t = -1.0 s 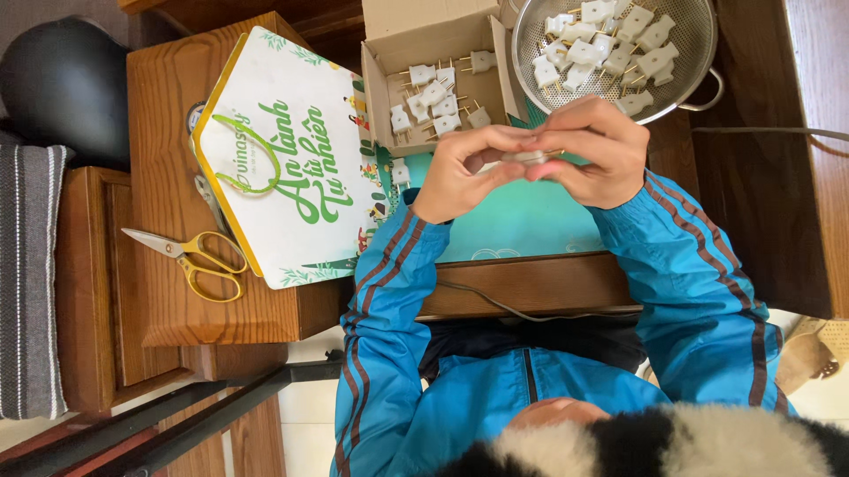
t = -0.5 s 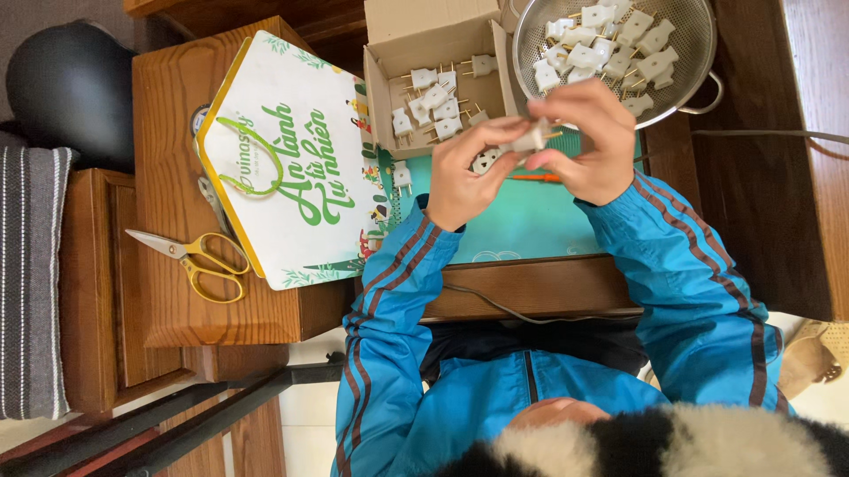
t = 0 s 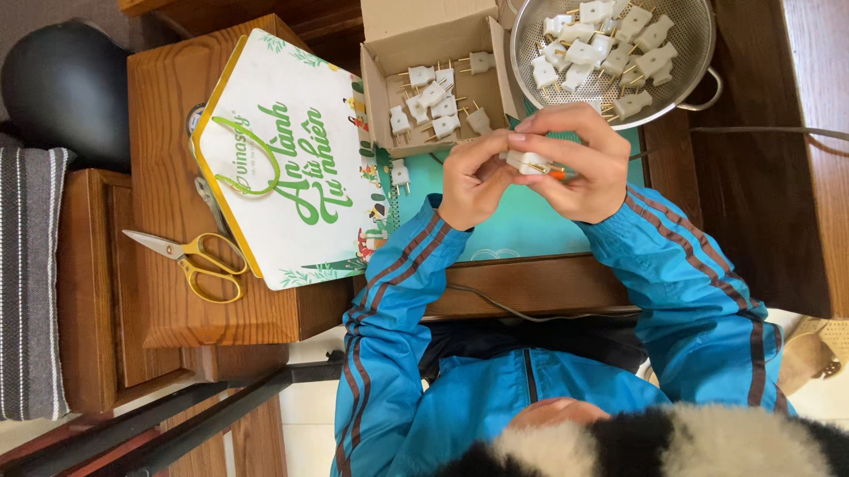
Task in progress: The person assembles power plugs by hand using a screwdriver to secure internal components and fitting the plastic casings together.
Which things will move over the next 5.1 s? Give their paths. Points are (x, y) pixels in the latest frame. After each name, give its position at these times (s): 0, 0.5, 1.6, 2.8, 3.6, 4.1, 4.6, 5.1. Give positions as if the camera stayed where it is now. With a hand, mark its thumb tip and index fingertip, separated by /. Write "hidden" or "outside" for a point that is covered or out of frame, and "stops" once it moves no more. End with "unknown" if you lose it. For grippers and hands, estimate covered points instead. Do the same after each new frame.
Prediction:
white two-pin plug: (529, 163) (534, 166) (407, 79) (425, 87) (502, 118) (503, 117) (504, 115) (461, 97)
tiny metal screw: hidden hidden (452, 192) hidden hidden hidden hidden (463, 98)
left hand: (519, 163)/(525, 140) (524, 170)/(529, 148) (394, 86)/(411, 84) (412, 87)/(433, 86) (486, 113)/(498, 127) (488, 112)/(499, 127) (491, 114)/(502, 121) (448, 100)/(461, 99)
right hand: (512, 174)/(513, 141) (524, 179)/(520, 151) (471, 182)/(467, 181) (470, 199)/(469, 203) (516, 113)/(510, 113) (512, 114)/(509, 112) (510, 114)/(512, 115) (516, 123)/(518, 127)

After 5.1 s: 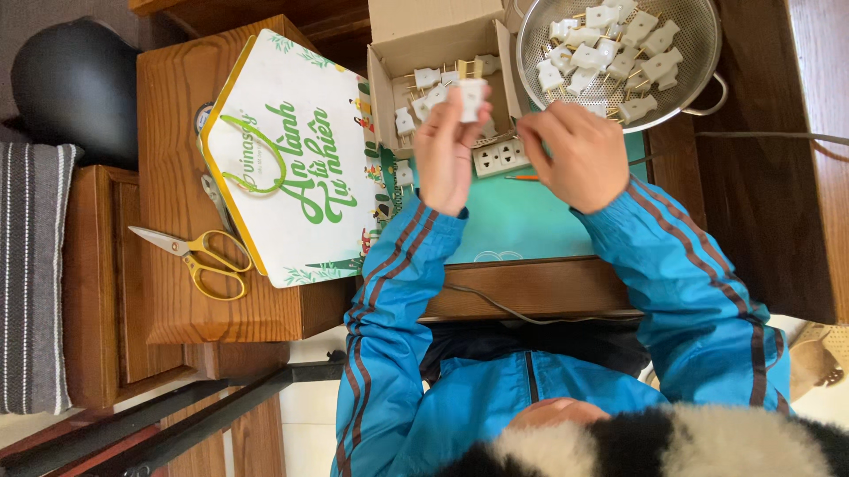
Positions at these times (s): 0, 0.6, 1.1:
white two-pin plug: (470, 98) (444, 90) (444, 91)
tiny metal screw: (471, 99) (446, 88) (446, 90)
left hand: (457, 101)/(470, 100) (428, 91)/(446, 78) (427, 91)/(445, 77)
right hand: (523, 124)/(526, 129) (552, 172)/(551, 180) (540, 185)/(544, 176)

